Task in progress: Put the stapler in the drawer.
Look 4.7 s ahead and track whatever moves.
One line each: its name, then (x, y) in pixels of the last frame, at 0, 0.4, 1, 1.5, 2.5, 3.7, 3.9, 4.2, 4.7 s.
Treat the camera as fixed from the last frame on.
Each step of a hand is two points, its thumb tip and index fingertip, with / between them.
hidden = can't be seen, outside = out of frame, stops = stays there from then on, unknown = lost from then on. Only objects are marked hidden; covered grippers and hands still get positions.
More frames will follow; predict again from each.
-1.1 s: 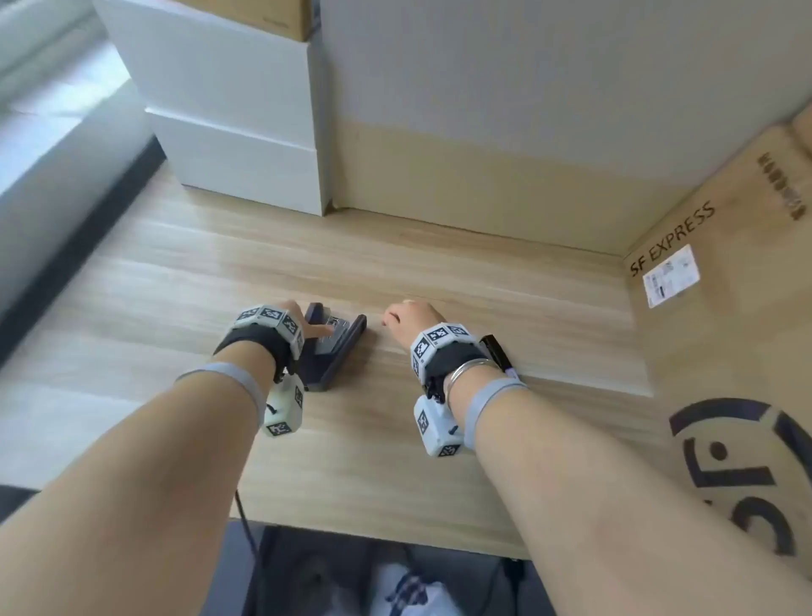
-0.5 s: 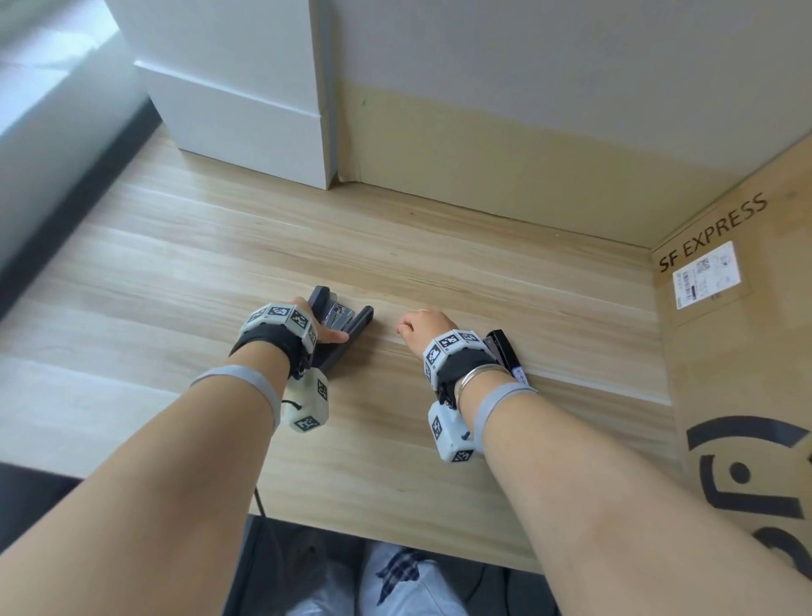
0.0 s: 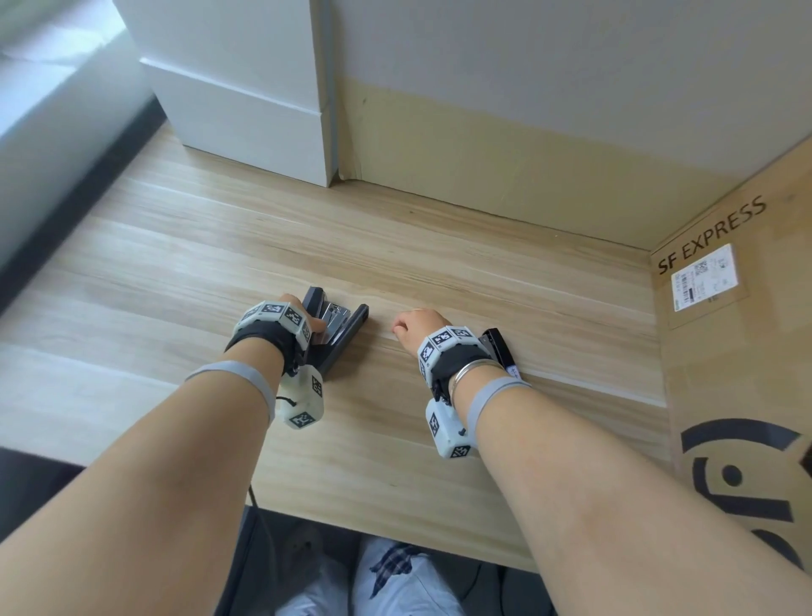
large dark gray stapler: (331, 331) (317, 334) (227, 354) outside (96, 529) hidden hidden hidden hidden
slim black stapler: (499, 351) (499, 351) (499, 351) (499, 351) (499, 351) (499, 351) (499, 351) (482, 343) (460, 343)
left hand: (327, 337)/(300, 333) (320, 334)/(285, 323) (222, 361)/(202, 344) outside (93, 555)/(78, 546) (119, 455)/(130, 446) (174, 411)/(183, 404) (245, 374)/(251, 370) (266, 372)/(266, 367)
right hand: (404, 321)/(401, 331) (396, 325)/(391, 333) (336, 358)/(333, 366) (195, 413)/(196, 395) (151, 432)/(153, 390) (294, 390)/(292, 361) (408, 371)/(406, 342) (470, 370)/(501, 337) (450, 368)/(479, 344)

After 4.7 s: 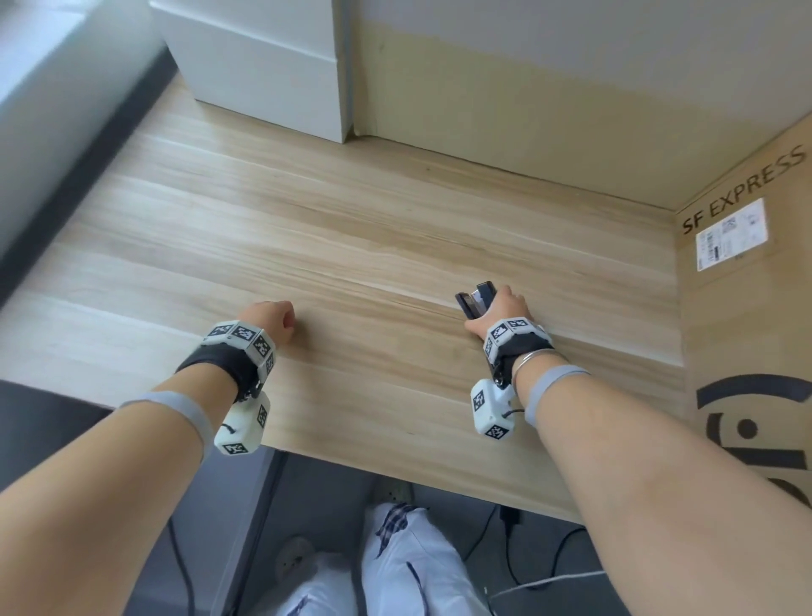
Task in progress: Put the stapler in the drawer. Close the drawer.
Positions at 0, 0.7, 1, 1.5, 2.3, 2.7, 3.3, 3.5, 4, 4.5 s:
slim black stapler: (477, 301) (198, 409) (124, 498) (172, 514) (179, 510) (128, 548) (128, 548) (128, 548) (128, 548) hidden
gray drawer with wooden front: (209, 533) (209, 533) (209, 533) (209, 533) (209, 533) (209, 533) (209, 533) (187, 502) (209, 460) (214, 433)
left hand: (287, 325)/(287, 322) (121, 433)/(138, 431) (71, 502)/(88, 503) (75, 539)/(91, 538) (99, 539)/(110, 539) (39, 606)/(58, 598) outside outside (113, 566)/(125, 539) (150, 506)/(175, 476)
right hand: (468, 324)/(496, 301) (182, 428)/(219, 376) (120, 493)/(154, 470) (173, 495)/(211, 473) (200, 487)/(230, 475) (177, 473)/(186, 477) (143, 452)/(125, 465) (144, 434)/(123, 448) (206, 381)/(185, 393) (240, 361)/(213, 375)

